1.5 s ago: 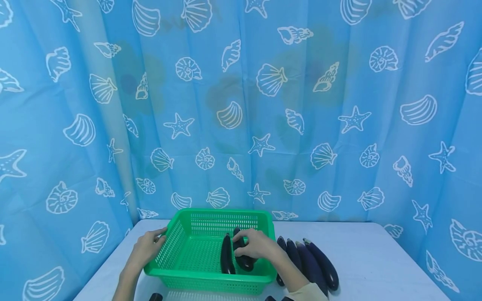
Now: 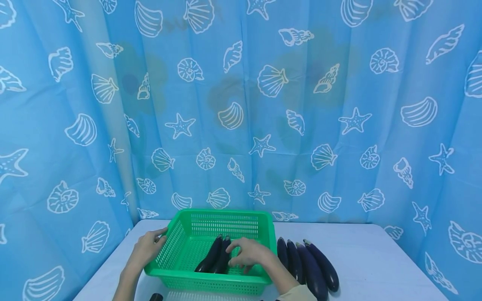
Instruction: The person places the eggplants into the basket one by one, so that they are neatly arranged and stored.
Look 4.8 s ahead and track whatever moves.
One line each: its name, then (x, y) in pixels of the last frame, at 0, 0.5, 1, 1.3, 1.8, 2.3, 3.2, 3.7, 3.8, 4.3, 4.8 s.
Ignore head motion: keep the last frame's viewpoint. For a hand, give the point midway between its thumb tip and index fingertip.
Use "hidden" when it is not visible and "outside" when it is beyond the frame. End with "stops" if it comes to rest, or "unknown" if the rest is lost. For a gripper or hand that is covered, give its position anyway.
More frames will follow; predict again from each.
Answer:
right hand: (231, 254) (234, 250) (237, 247) (241, 245) (251, 240) (261, 237) (285, 244) (292, 242) (294, 242) (300, 241) (306, 239)

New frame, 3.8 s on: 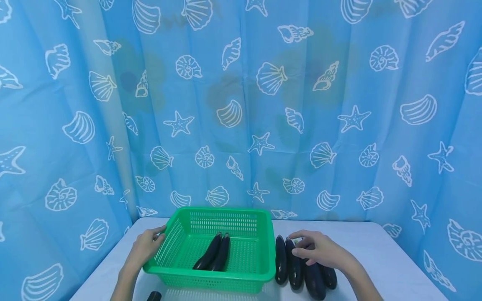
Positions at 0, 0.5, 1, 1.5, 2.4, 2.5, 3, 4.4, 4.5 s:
right hand: (292, 240) (299, 239) (304, 237) (309, 237) (320, 243) (321, 245) (320, 251) (317, 257) (317, 257)

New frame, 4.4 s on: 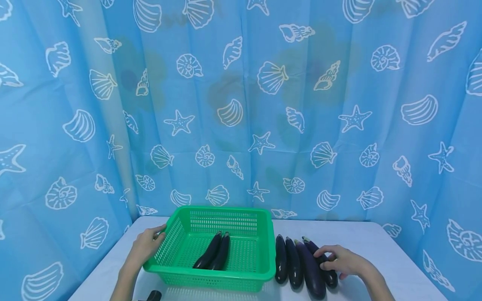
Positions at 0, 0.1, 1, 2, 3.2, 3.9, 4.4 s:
purple eggplant with pale stem: (323, 262) (323, 262) (323, 262) (326, 257) (330, 246) (325, 241) (319, 241)
right hand: (317, 256) (317, 256) (319, 255) (321, 250) (325, 239) (320, 235) (316, 234)

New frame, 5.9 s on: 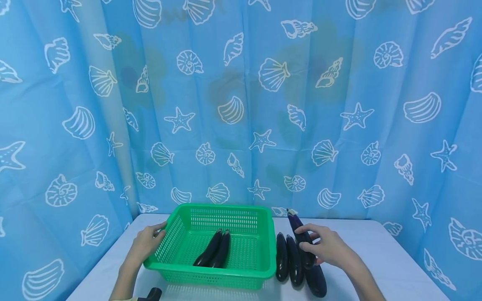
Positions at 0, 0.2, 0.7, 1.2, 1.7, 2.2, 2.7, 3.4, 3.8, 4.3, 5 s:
purple eggplant with pale stem: (303, 239) (301, 239) (296, 240) (291, 241) (285, 243) (277, 241) (265, 239) (255, 238) (252, 239) (243, 240) (238, 247)
right hand: (300, 235) (298, 235) (294, 235) (289, 236) (282, 238) (274, 235) (263, 232) (253, 232) (250, 233) (242, 234) (235, 240)

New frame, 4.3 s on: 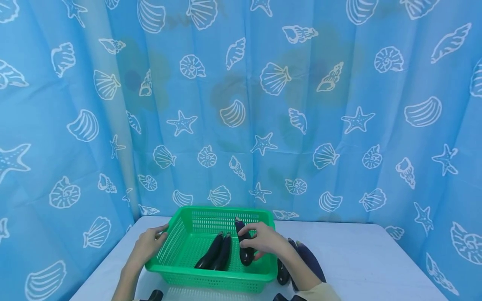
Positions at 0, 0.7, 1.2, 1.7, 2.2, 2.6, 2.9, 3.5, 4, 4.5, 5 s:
purple eggplant with pale stem: (245, 242) (239, 249) (237, 254) stops
right hand: (243, 237) (237, 243) (234, 248) (235, 253) (235, 254) (235, 255) (236, 253) (238, 252) (244, 248) (252, 243) (264, 239)

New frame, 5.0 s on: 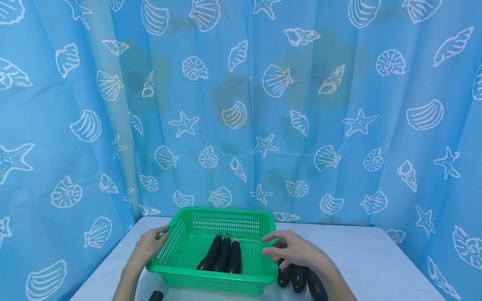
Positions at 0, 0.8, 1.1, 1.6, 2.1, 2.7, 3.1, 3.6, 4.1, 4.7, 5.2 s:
right hand: (265, 240) (282, 246) (286, 249) (296, 255) (302, 253) (307, 254) (308, 259) stops

